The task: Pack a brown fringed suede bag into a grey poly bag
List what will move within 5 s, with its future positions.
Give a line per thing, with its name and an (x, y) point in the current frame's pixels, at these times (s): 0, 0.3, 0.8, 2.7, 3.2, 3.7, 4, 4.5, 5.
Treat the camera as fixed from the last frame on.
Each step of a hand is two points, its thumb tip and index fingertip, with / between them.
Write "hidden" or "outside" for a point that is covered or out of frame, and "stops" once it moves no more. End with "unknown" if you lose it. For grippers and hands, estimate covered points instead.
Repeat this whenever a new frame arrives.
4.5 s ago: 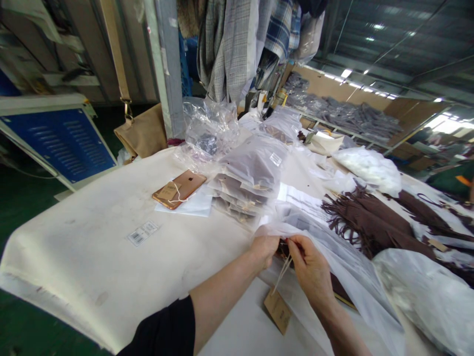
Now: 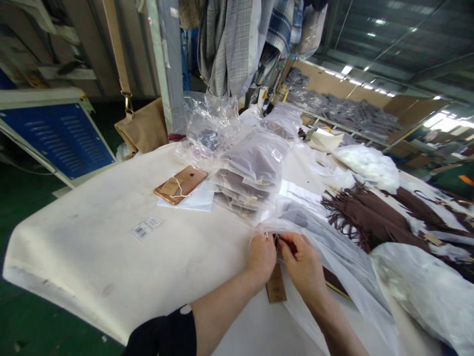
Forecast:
brown cardboard hang tag with string: (276, 284) (277, 282) (277, 281) (277, 279) (277, 278) (274, 274) (270, 274) (278, 258) (275, 256)
right hand: (283, 242)/(278, 241) (282, 242)/(273, 238) (278, 238)/(269, 237) (279, 234)/(274, 237) (280, 234)/(273, 236) (276, 263)/(274, 264) (273, 266)/(273, 260) (278, 251)/(281, 258) unknown

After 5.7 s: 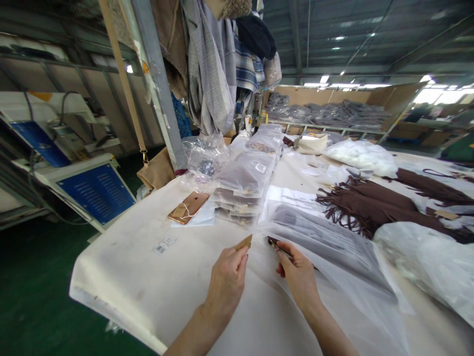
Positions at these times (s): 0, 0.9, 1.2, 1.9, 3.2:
brown cardboard hang tag with string: (243, 245) (292, 284) (305, 286) hidden hidden
brown fringed suede bag: (311, 245) (313, 239) (313, 239) (313, 236) (318, 243)
translucent grey poly bag: (317, 259) (319, 254) (321, 254) (321, 249) (327, 257)
left hand: (243, 255)/(250, 250) (291, 293)/(295, 289) (303, 290)/(301, 284) (305, 270)/(303, 269) (306, 271)/(307, 264)
right hand: (279, 250)/(275, 245) (305, 256)/(296, 258) (306, 259)/(294, 251) (319, 253)/(305, 244) (327, 260)/(310, 251)

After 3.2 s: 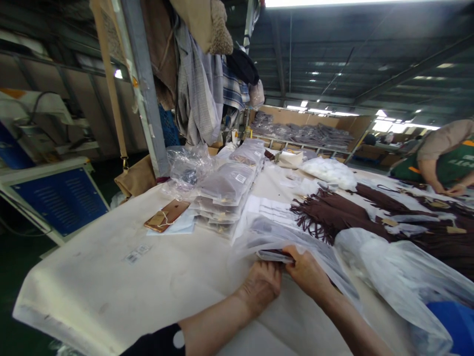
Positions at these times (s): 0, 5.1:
brown fringed suede bag: (290, 249) (287, 268)
translucent grey poly bag: (295, 261) (285, 288)
left hand: (277, 274)/(278, 268) (238, 300)/(242, 299)
right hand: (293, 263)/(280, 255) (276, 296)/(275, 285)

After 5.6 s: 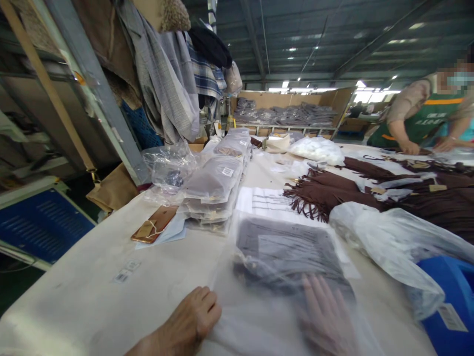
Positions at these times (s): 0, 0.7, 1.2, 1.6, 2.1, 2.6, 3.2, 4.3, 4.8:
translucent grey poly bag: (287, 281) (286, 285) (286, 288) (287, 279) (287, 273) (286, 271) (292, 270) (284, 262) (284, 262)
left hand: (210, 315)/(212, 328) (249, 279)/(258, 255) (203, 289)/(230, 288) (218, 287)/(230, 283) (228, 253)/(221, 268) (222, 253)/(220, 261) (276, 284)/(291, 265) (279, 276)/(292, 260) (277, 275)/(292, 261)
right hand: (300, 305)/(305, 283) (319, 339)/(329, 314) (384, 350)/(368, 315) (372, 348)/(343, 323) (354, 309)/(344, 305) (350, 299)/(348, 314) (345, 298)/(349, 317) outside outside

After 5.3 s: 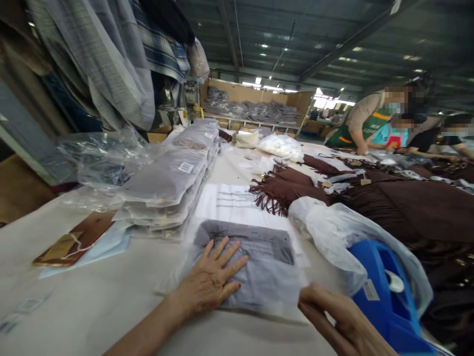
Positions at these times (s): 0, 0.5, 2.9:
left hand: (236, 284)/(248, 260) (235, 285)/(248, 258) (198, 274)/(196, 245)
right hand: (295, 295)/(301, 313) (276, 256)/(285, 255) (214, 267)/(221, 279)

